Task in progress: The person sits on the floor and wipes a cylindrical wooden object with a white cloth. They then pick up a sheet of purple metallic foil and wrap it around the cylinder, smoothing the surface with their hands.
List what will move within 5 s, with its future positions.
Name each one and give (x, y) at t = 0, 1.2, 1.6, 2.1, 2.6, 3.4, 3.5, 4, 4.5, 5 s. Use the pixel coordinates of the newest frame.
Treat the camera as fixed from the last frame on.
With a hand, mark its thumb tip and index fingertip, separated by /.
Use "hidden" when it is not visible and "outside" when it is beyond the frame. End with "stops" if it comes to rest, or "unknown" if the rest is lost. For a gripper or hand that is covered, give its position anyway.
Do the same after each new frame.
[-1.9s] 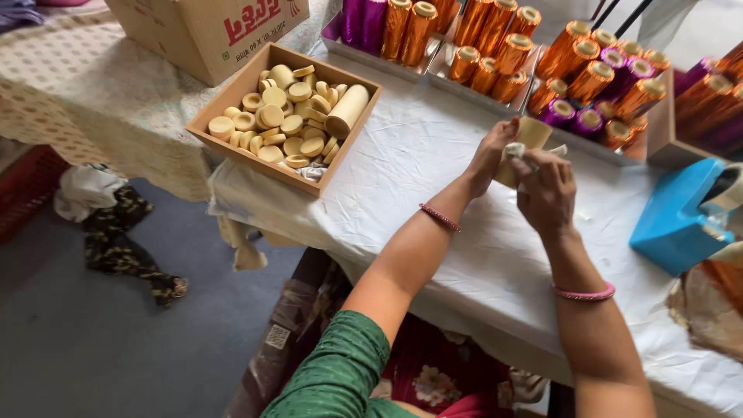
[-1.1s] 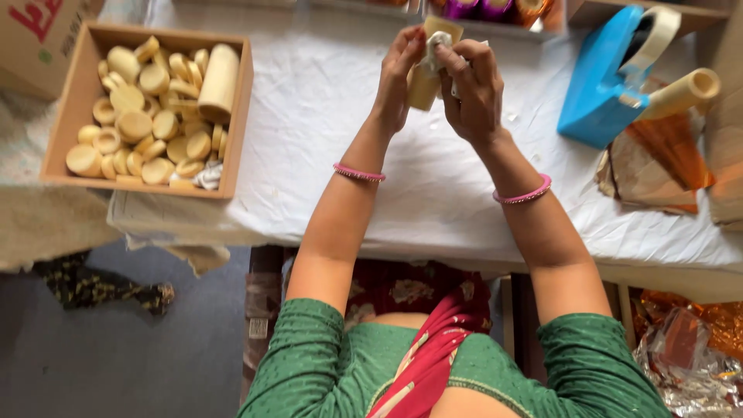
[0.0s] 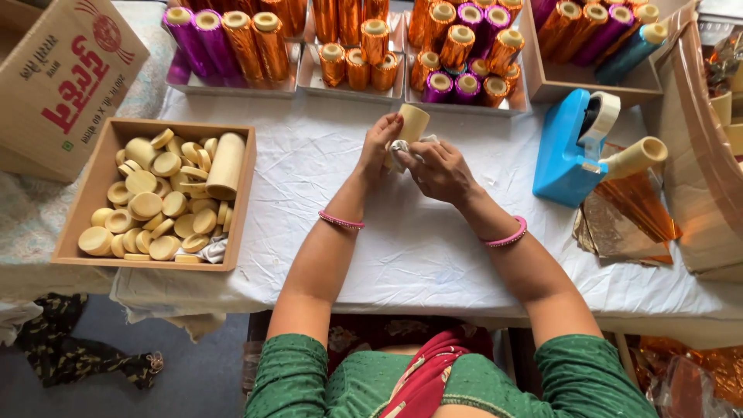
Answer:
pale wooden cylinder: (406, 131) (404, 139) (406, 144) (405, 142) (405, 140) (403, 144) (405, 143) (408, 152) (406, 148) (406, 144)
white wiping cloth: (402, 152) (413, 145) (422, 133) (407, 146) (407, 145) (422, 136) (431, 123) (425, 124) (418, 139) (420, 137)
right hand: (412, 160)/(401, 149) (412, 166)/(412, 142) (421, 151)/(415, 135) (416, 157)/(408, 150) (414, 156)/(408, 147) (421, 144)/(413, 129) (427, 138)/(423, 118) (426, 141)/(415, 125) (423, 151)/(412, 140) (421, 150)/(411, 139)

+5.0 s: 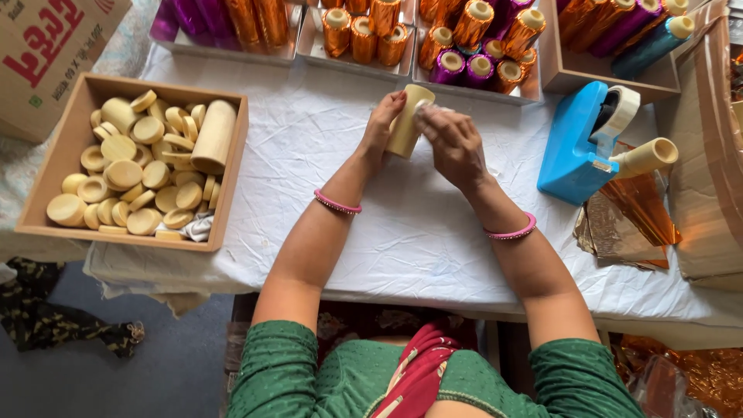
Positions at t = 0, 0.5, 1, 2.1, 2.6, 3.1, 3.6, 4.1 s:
pale wooden cylinder: (409, 121) (409, 115) (409, 123) (409, 119) (421, 114) (412, 96) (414, 40) (410, 59)
white wiping cloth: (426, 114) (406, 132) (414, 117) (414, 116) (446, 102) (420, 88) (420, 16) (423, 38)
left hand: (402, 94)/(414, 94) (396, 91)/(411, 92) (402, 96)/(417, 96) (398, 90)/(422, 95) (437, 133)/(423, 88) (429, 107)/(421, 69) (425, 46)/(417, 9) (421, 73)/(410, 35)
right hand: (427, 129)/(416, 116) (415, 138)/(403, 129) (422, 130)/(410, 115) (420, 129)/(413, 108) (445, 114)/(455, 88) (422, 102)/(425, 73) (419, 32)/(429, 2) (417, 60)/(430, 24)

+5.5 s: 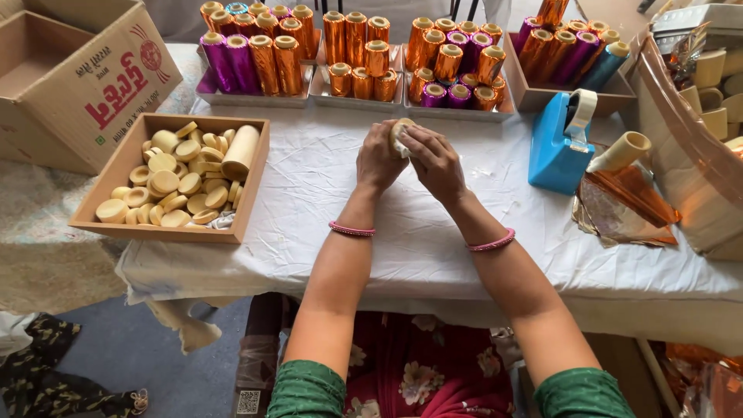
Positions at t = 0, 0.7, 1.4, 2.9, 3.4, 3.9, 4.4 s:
white wiping cloth: (402, 142) (412, 129) stops

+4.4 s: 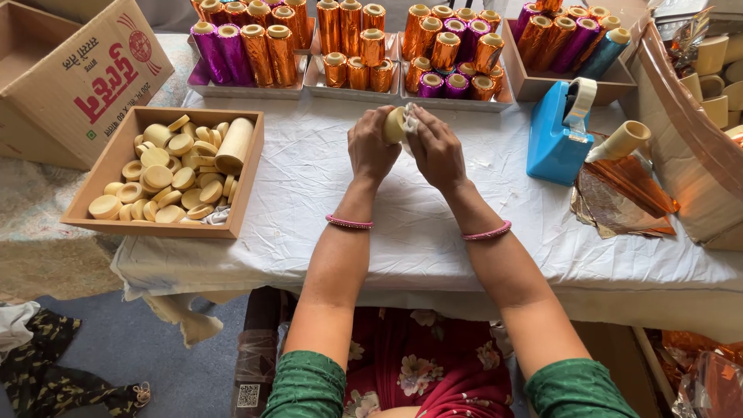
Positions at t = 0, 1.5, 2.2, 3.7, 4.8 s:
pale wooden cylinder: (395, 125) (395, 125) (400, 125) (404, 142) (407, 142)
white wiping cloth: (410, 123) (412, 128) (413, 140) (425, 108) (425, 102)
left hand: (396, 136)/(395, 110) (396, 131)/(393, 108) (397, 139)/(396, 109) (404, 126)/(404, 116) (399, 119)/(409, 118)

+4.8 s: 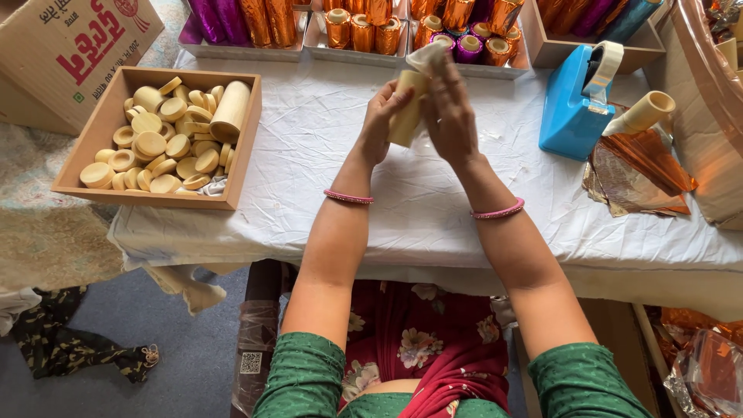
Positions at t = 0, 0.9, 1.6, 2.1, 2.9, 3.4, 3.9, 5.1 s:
pale wooden cylinder: (407, 108) (386, 95) (390, 102) (404, 106) (385, 95) (374, 86) (391, 98) (383, 93)
white wiping cloth: (427, 63) (408, 105) (391, 98) (426, 97) (402, 117) (381, 117) (401, 95) (408, 104)
left hand: (399, 82)/(411, 81) (373, 73)/(381, 68) (377, 83)/(385, 74) (401, 85)/(409, 76) (363, 76)/(376, 69) (351, 76)/(366, 67) (376, 78)/(393, 68) (379, 76)/(370, 76)
right hand: (419, 102)/(420, 75) (425, 101)/(419, 103) (415, 107)/(413, 73) (438, 90)/(436, 70) (413, 119)/(407, 113) (389, 131)/(381, 116) (407, 112)/(405, 95) (415, 108)/(410, 92)

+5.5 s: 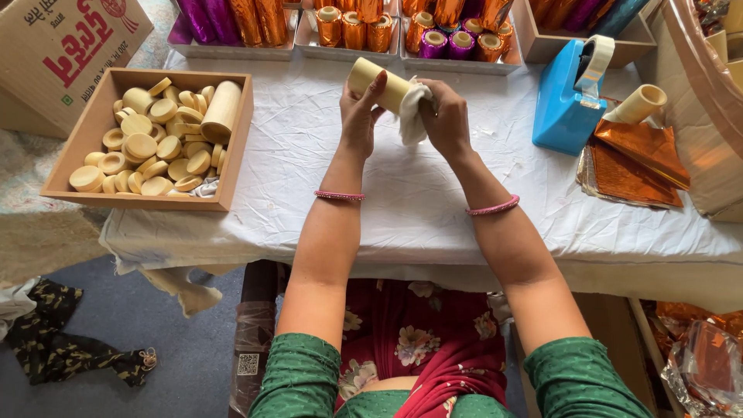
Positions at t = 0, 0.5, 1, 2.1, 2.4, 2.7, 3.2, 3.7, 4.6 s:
white wiping cloth: (413, 111) (400, 116) (414, 114) (409, 115) (416, 110) (427, 108) (412, 121) (399, 96) (415, 127)
left hand: (380, 79)/(375, 75) (358, 74)/(368, 67) (409, 108)/(394, 67) (406, 98)/(403, 76) (403, 99)/(401, 75) (399, 108)/(404, 76) (394, 105)/(401, 77) (395, 102)/(398, 81) (388, 103)/(393, 77)
right hand: (417, 101)/(417, 79) (406, 116)/(403, 101) (422, 99)/(416, 85) (415, 103)/(422, 80) (419, 100)/(423, 83) (434, 88)/(444, 74) (405, 102)/(408, 80) (399, 103)/(398, 103) (404, 109)/(398, 100)

